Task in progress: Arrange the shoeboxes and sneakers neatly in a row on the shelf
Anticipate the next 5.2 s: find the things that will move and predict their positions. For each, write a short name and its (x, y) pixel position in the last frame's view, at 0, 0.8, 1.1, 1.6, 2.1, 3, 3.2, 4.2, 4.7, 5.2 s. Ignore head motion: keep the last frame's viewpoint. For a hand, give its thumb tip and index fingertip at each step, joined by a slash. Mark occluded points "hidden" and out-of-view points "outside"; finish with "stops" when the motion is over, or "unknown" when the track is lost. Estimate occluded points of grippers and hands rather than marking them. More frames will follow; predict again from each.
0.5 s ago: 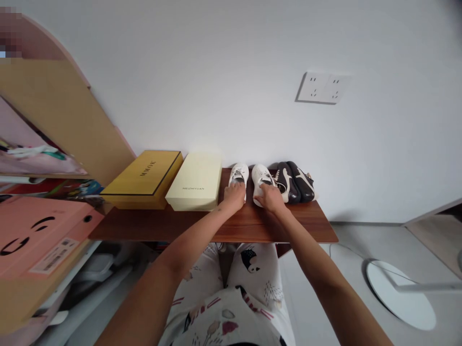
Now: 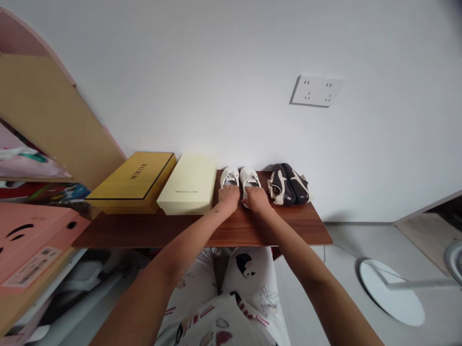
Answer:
yellow shoebox: (134, 181) (134, 181) (134, 181) (134, 181) (134, 181) (134, 181) (134, 181) (122, 171) (144, 182) (142, 182)
cream shoebox: (188, 184) (188, 184) (188, 184) (188, 184) (188, 184) (188, 184) (188, 184) (190, 180) (198, 187) (193, 186)
left hand: (237, 201)/(237, 192) (284, 204)/(278, 192) (291, 202)/(284, 198) (286, 205)/(286, 199) (285, 206)/(285, 201) (259, 225)/(266, 217) (222, 281)/(228, 273) (123, 193)/(108, 188) (147, 219)/(148, 218) (153, 204)/(152, 202)
right hand: (244, 201)/(247, 195) (307, 191)/(315, 189) (298, 193)/(302, 194) (295, 199)/(297, 191) (293, 202)/(294, 195) (264, 218)/(257, 207) (223, 271)/(215, 265) (181, 190)/(192, 189) (175, 220)/(174, 220) (211, 220)/(216, 209)

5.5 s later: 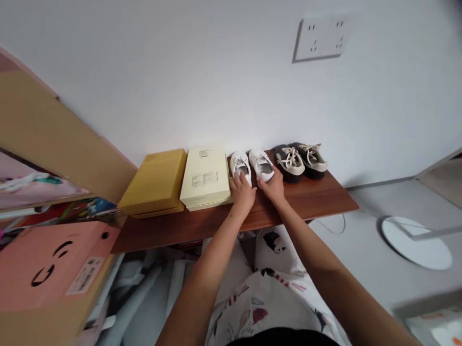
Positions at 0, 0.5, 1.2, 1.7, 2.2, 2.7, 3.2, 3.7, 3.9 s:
left hand: (255, 188)/(247, 176) (238, 177)/(240, 179) (244, 191)/(235, 182) (296, 188)/(294, 174) (291, 165)/(291, 168) (296, 183)/(289, 172) (293, 215)/(297, 217) unknown
right hand: (259, 179)/(271, 168) (278, 172)/(276, 171) (292, 184)/(294, 177) (313, 165)/(322, 161) (333, 162)/(329, 165) (331, 164)/(334, 161) (340, 164)/(339, 163) (304, 199)/(308, 197) (242, 207)/(244, 202)

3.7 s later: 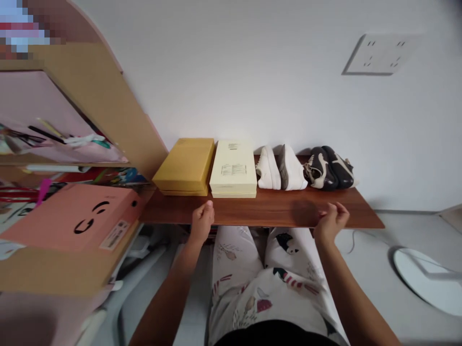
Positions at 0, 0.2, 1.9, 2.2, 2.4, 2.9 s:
right hand: (332, 205)/(334, 205) (272, 200)/(272, 197) (188, 180)/(195, 171) (188, 179)/(197, 171) (191, 178)/(201, 171) (194, 174)/(208, 171)

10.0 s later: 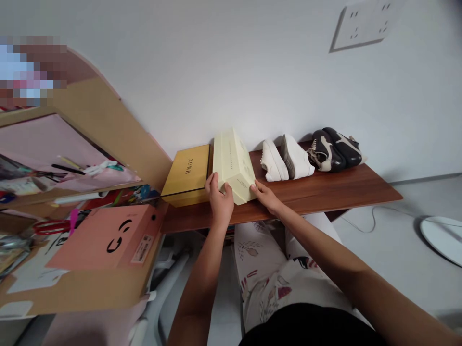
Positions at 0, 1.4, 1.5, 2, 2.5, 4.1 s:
cream shoebox: (232, 166) (248, 165) (249, 165) (244, 167) (239, 170) (240, 165)

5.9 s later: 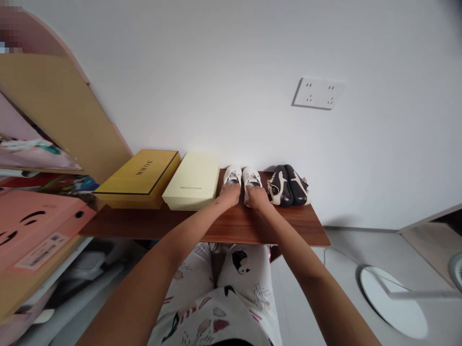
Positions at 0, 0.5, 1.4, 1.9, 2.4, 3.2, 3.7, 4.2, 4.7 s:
yellow shoebox: (139, 178) (139, 178) (139, 178) (139, 178) (139, 178) (139, 178) (139, 178) (140, 176) (130, 169)
black and beige sneaker: (280, 186) (280, 186) (278, 182) (277, 183) (276, 184) (276, 187) (270, 190) stops
black and beige sneaker: (297, 185) (297, 185) (300, 184) (299, 184) (297, 186) (297, 188) (289, 193) stops
right hand: (246, 203)/(248, 193) (247, 199)/(250, 188) (297, 192)/(302, 195) (294, 199)/(298, 196) (290, 199)/(293, 197) (296, 198)/(298, 193) (207, 245)/(211, 245) (199, 192)/(196, 197) (165, 207)/(162, 202)

